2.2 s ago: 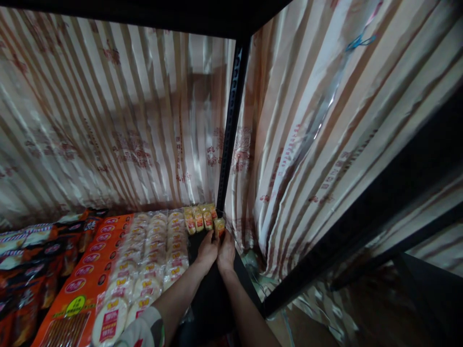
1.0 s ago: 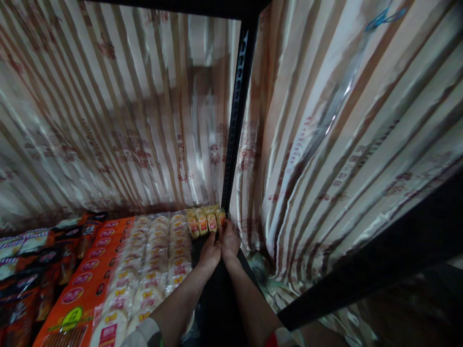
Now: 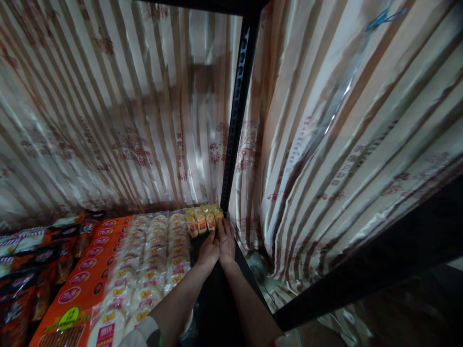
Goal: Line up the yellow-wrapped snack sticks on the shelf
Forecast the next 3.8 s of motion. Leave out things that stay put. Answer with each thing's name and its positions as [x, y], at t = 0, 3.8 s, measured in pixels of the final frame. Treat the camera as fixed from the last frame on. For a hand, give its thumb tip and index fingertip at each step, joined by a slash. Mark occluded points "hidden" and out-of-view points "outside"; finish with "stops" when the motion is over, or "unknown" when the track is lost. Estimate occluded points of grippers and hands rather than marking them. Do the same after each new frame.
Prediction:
left hand: [216, 241]/[214, 231] outside
right hand: [224, 237]/[219, 219] outside

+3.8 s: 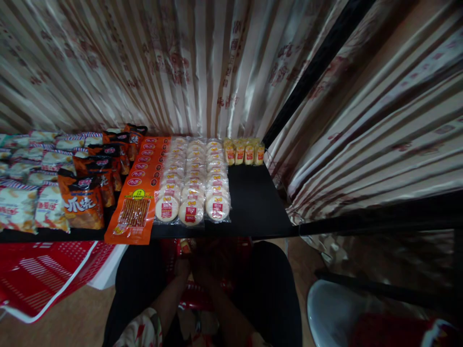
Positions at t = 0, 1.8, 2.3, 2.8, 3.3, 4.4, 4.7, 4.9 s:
yellow-wrapped snack stick: hidden [199, 249] [207, 254] [215, 259] [224, 268] [237, 249] [242, 239] [245, 235]
right hand: [190, 264]/[184, 262] [212, 257]/[206, 249] [221, 259]/[212, 252] [229, 258]/[221, 254] [236, 264]/[228, 258] [254, 248]/[246, 235] [250, 247]/[246, 239] [252, 242]/[249, 235]

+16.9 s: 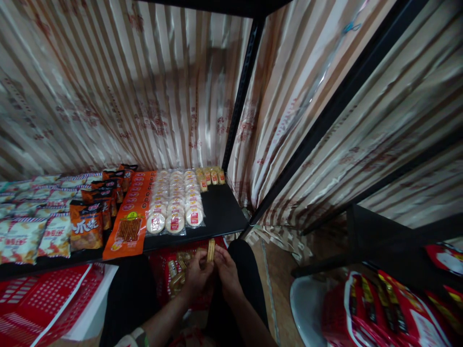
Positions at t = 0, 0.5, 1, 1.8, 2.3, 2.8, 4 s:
yellow-wrapped snack stick: [211, 252] [208, 251] [209, 252] [208, 256] [212, 250] [219, 236] [219, 206]
left hand: [214, 262]/[211, 256] [210, 259]/[207, 256] [205, 255]/[207, 254] [204, 252]/[207, 256] [210, 242]/[213, 250] [222, 228]/[219, 235] [218, 212]/[220, 209]
right hand: [214, 254]/[214, 248] [212, 257]/[212, 250] [214, 256]/[215, 249] [218, 257]/[209, 245] [218, 259]/[213, 243] [220, 244]/[219, 231] [223, 217]/[221, 207]

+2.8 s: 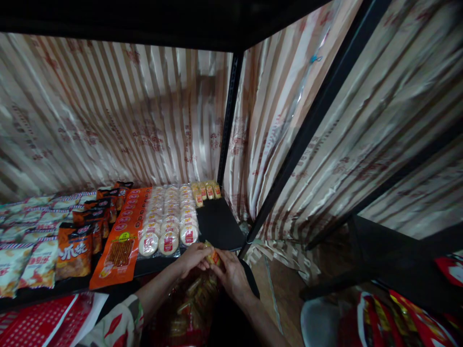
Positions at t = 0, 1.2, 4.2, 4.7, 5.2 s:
yellow-wrapped snack stick: [213, 256] [214, 223] [206, 198] stops
left hand: [215, 248]/[212, 255] [212, 229]/[215, 226] unknown
right hand: [214, 265]/[213, 251] [218, 234]/[216, 223] [211, 208]/[208, 200] [214, 219]/[209, 212] [215, 234]/[208, 227]

